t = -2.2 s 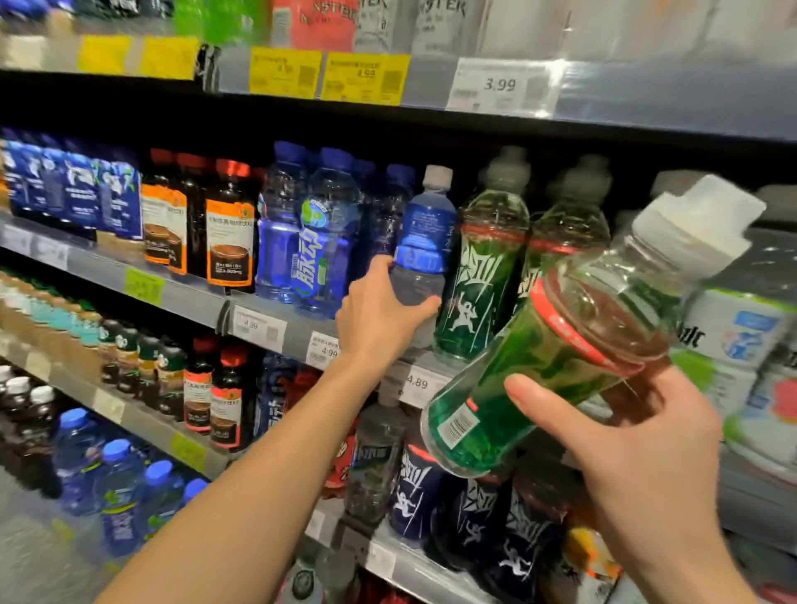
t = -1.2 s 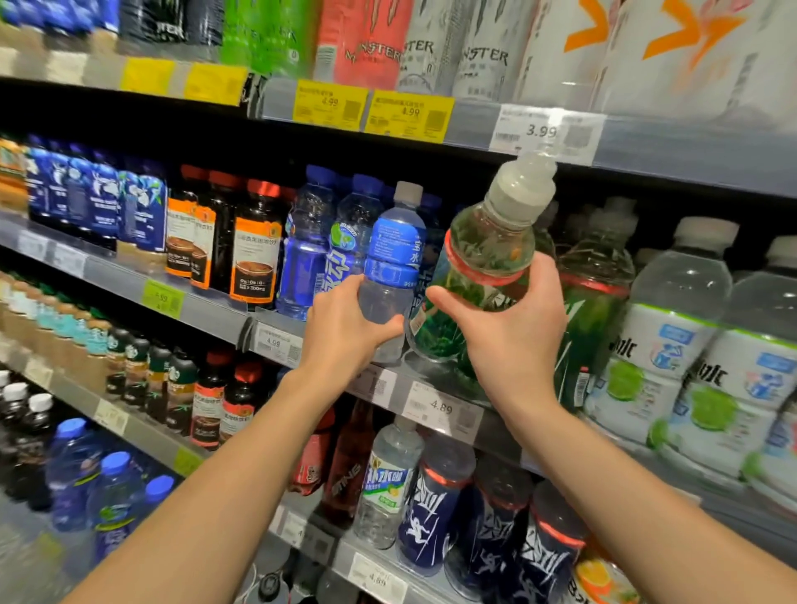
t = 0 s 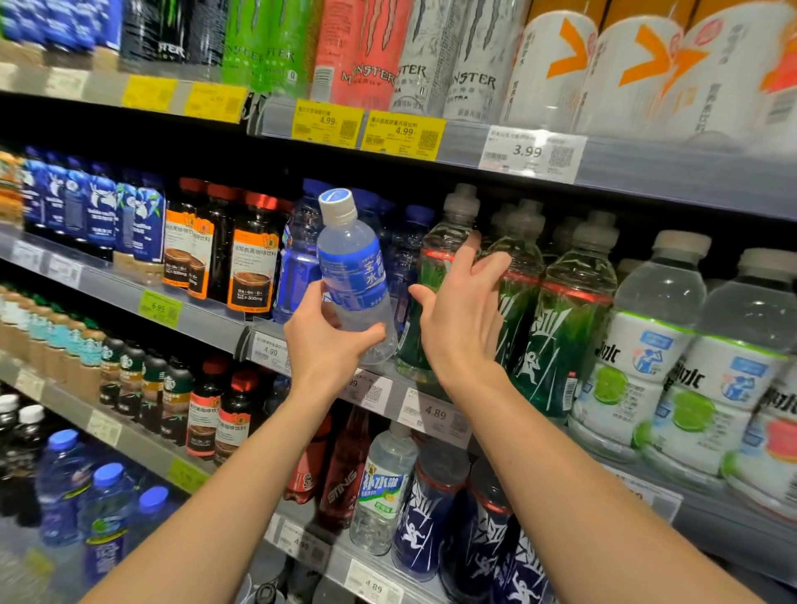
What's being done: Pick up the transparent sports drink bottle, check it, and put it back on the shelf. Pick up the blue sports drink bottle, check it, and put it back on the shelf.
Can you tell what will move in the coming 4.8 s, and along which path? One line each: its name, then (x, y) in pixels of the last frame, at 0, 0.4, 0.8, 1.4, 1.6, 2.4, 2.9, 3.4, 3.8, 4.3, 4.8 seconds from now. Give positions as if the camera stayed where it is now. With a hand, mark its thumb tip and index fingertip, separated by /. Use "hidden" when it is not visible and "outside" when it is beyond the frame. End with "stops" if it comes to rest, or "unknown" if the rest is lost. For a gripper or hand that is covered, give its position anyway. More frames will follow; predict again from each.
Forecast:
green sports drink bottle: (441, 280) (524, 307) stops
blue-label sports drink bottle with white cap: (355, 276) (382, 258) (490, 301) outside outside outside outside outside outside outside outside
left hand: (384, 324)/(353, 297) (410, 321)/(383, 280) (507, 381)/(486, 329) outside outside outside outside outside outside outside outside
right hand: (419, 280)/(479, 231) (435, 291)/(468, 231) (475, 366)/(501, 316) outside outside outside outside outside outside unknown

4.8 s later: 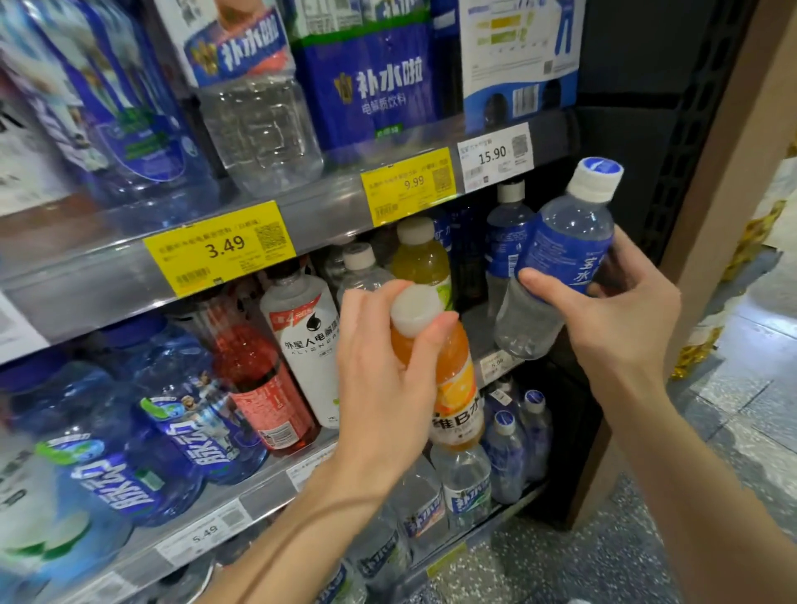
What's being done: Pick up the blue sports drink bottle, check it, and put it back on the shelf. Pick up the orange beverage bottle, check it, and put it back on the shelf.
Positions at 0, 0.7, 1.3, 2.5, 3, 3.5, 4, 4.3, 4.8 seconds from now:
blue-label sports drink bottle with white cap: (558, 259) (484, 273) (466, 264) hidden hidden hidden hidden hidden hidden
orange vitamin B drink bottle: (438, 367) (391, 388) (371, 385) hidden hidden hidden hidden outside outside
left hand: (442, 310)/(421, 295) (394, 338)/(382, 323) (373, 320)/(362, 306) outside unknown
right hand: (525, 269)/(579, 215) (458, 289)/(506, 239) (458, 280)/(493, 248) outside unknown

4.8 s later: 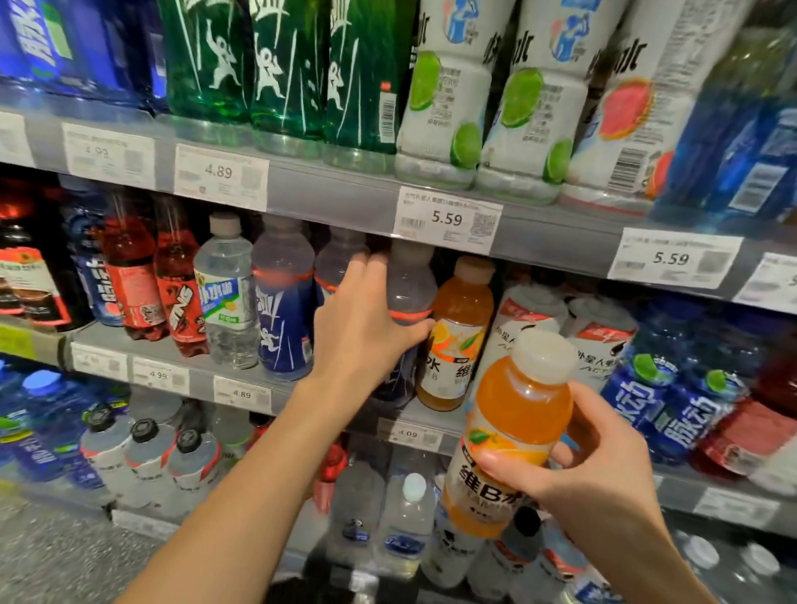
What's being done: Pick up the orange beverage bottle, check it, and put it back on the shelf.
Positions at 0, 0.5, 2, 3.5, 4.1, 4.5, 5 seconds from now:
orange vitamin B drink bottle: (511, 433) (514, 435) (586, 377) hidden hidden hidden hidden
blue glass bottle with teal cap: (716, 125) (716, 125) (716, 125) (716, 125) (716, 125) (712, 95) (780, 70)
translucent sports bottle with navy label and red ring: (403, 324) (381, 321) (414, 350) stops
left hand: (437, 319)/(390, 273) (408, 324)/(369, 255) (497, 385)/(500, 340) outside outside outside outside
right hand: (476, 477)/(511, 388) (484, 467)/(519, 391) (529, 418)/(562, 323) outside outside outside outside

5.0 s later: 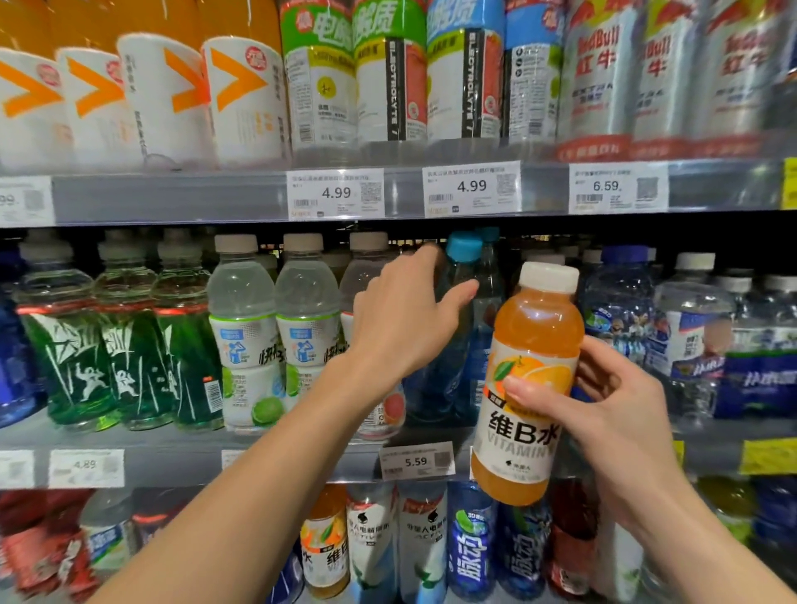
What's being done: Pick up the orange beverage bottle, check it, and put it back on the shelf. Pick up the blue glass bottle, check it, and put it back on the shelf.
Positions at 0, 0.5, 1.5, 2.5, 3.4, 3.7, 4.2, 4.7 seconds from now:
orange vitamin B drink bottle: (527, 384) (529, 342) (452, 337) (485, 315) stops
blue glass bottle with teal cap: (445, 330) (404, 335) (273, 418) (200, 572) outside outside outside outside
translucent sports bottle with navy label and red ring: (286, 575) (286, 575) (286, 575) (286, 575) (286, 575) (286, 575) (275, 519) (249, 548)
left hand: (475, 277)/(443, 272) (387, 282)/(390, 276) (239, 324)/(258, 335) (211, 490)/(214, 481) (215, 576)/(209, 555) (261, 558)/(255, 515) (299, 512)/(247, 473) (270, 564)/(220, 510)
right hand: (511, 392)/(530, 339) (522, 350)/(537, 314) (403, 341)/(431, 328) outside/(212, 530) outside/(264, 588) outside/(293, 579) outside/(329, 581) outside/(324, 590)

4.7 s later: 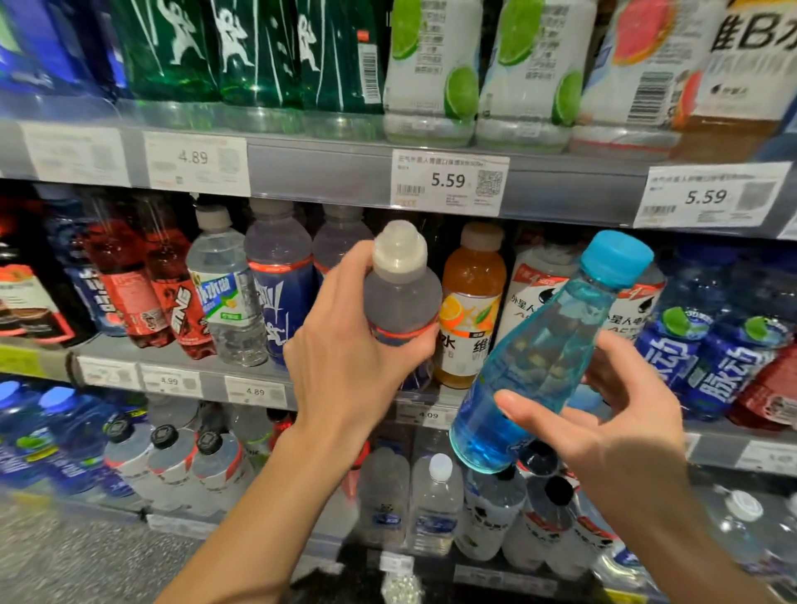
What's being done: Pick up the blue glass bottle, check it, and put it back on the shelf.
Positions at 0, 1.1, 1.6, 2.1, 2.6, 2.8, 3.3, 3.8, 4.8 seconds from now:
blue glass bottle with teal cap: (542, 357) (409, 304) (411, 305) (413, 294) stops
translucent sports bottle with navy label and red ring: (401, 309) (218, 351) (237, 363) (242, 360) (275, 373) (302, 372) (290, 337) (291, 343) (187, 314)
clear bottle with blue-green label and white cap: (227, 288) (227, 288) (227, 288) (227, 288) (227, 288) (227, 288) (227, 288) (223, 285) (8, 362)
left hand: (442, 321)/(383, 242) (249, 353)/(166, 285) (266, 365)/(194, 300) (275, 358)/(192, 295) (303, 384)/(225, 288) (231, 323)/(238, 275) (255, 297)/(192, 224) (247, 301)/(180, 237) (47, 338)/outside
right hand: (501, 406)/(536, 350) (374, 333)/(417, 273) (374, 314)/(432, 307) (394, 316)/(435, 277) (249, 426)/(261, 323) (255, 426)/(283, 336) (235, 389)/(276, 298) (237, 393)/(281, 305) (142, 350)/(176, 255)

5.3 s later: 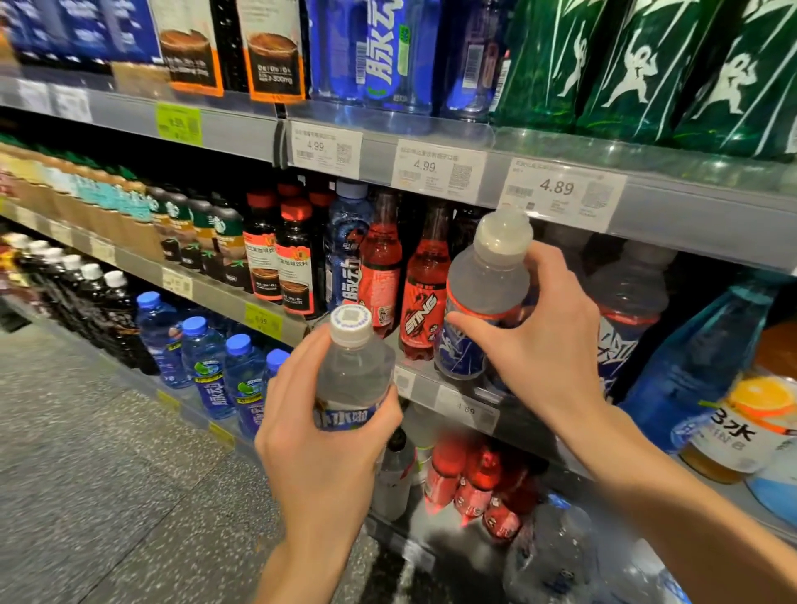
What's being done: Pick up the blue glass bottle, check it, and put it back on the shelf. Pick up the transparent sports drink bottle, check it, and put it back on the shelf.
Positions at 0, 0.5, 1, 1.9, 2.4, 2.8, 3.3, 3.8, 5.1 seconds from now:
clear bottle with blue-green label and white cap: (352, 389) (399, 380) (419, 380) (655, 396) hidden hidden hidden hidden hidden
left hand: (392, 386)/(336, 326) (435, 383)/(381, 317) (442, 373)/(391, 309) (609, 369)/(553, 299) outside unknown
right hand: (448, 318)/(505, 248) (449, 302)/(505, 271) (463, 274)/(490, 290) (550, 465)/(571, 355) outside unknown

